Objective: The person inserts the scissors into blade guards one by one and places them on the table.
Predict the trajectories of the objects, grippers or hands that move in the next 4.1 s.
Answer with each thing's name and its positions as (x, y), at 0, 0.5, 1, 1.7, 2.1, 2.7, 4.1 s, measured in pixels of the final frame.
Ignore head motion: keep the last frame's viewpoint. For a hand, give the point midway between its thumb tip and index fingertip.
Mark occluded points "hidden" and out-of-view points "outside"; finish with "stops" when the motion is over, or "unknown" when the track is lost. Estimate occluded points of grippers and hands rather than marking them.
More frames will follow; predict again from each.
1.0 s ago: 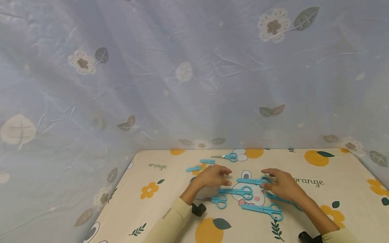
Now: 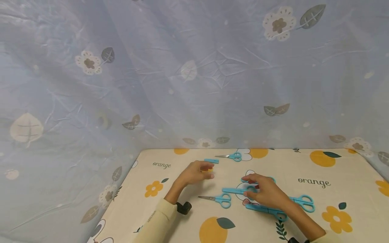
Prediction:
small light-blue scissors: (219, 199) (219, 199) (219, 199) (218, 198) (219, 200) (221, 201) (242, 200)
light-blue blade guard: (198, 167) (198, 167) (198, 167) (200, 167) (200, 168) (201, 171) (202, 178)
left hand: (213, 170) (204, 164) (201, 164) (201, 167) (200, 169) (198, 171) (197, 177)
right hand: (242, 186) (231, 193) (224, 195) (221, 200) (220, 203) (222, 203) (243, 198)

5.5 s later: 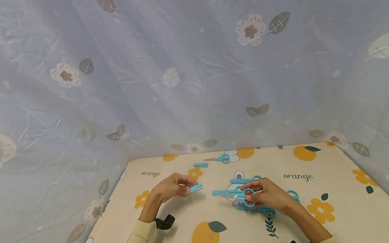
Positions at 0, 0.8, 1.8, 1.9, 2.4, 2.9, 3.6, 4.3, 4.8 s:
light-blue blade guard: (196, 188) (200, 193) (209, 196) (210, 197) (212, 198) (216, 202) (220, 203) stops
left hand: (193, 187) (198, 192) (205, 195) (206, 196) (208, 197) (212, 200) (216, 201) stops

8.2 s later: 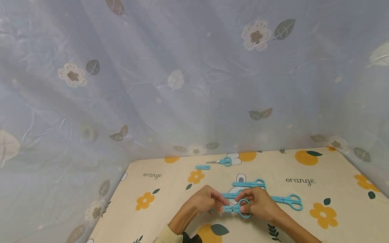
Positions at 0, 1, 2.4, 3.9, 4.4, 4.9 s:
small light-blue scissors: (237, 209) (234, 207) (223, 214) (218, 213) stops
light-blue blade guard: (227, 209) (225, 207) (215, 212) (203, 209) stops
left hand: (225, 207) (224, 206) (213, 209) (208, 198) (205, 183) (203, 170)
right hand: (236, 205) (234, 204) (229, 208) (239, 190) (239, 177) (236, 169)

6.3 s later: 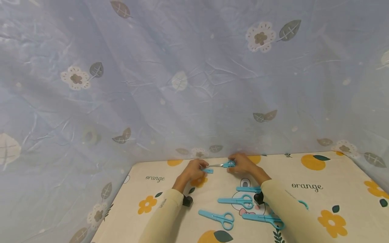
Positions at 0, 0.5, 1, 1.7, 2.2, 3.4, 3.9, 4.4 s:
small light-blue scissors: (225, 165) (226, 166) (228, 167) (235, 169) (242, 178) (254, 196) (257, 202) (258, 206)
light-blue blade guard: (207, 171) (207, 171) (207, 173) (207, 176) (208, 181) (212, 195) (215, 202) (218, 205)
left hand: (207, 170) (205, 172) (204, 174) (204, 177) (204, 182) (207, 194) (210, 202) (212, 205)
right hand: (227, 164) (228, 167) (230, 168) (236, 167) (243, 174) (255, 192) (258, 196) (259, 199)

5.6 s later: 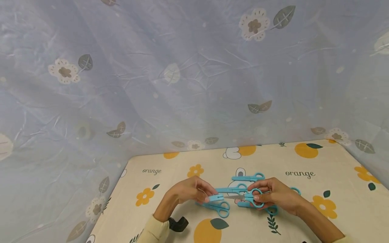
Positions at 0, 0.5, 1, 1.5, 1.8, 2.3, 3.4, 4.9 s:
small light-blue scissors: (248, 197) (247, 198) (247, 199) (244, 200) (243, 202) (243, 202) stops
light-blue blade guard: (216, 198) (217, 199) (219, 200) (222, 200) (223, 202) (225, 203) stops
left hand: (211, 197) (213, 198) (215, 199) (217, 199) (217, 200) (220, 202) (221, 200) (224, 201)
right hand: (250, 192) (249, 192) (248, 194) (246, 195) (244, 196) (244, 197) (241, 196) (239, 197)

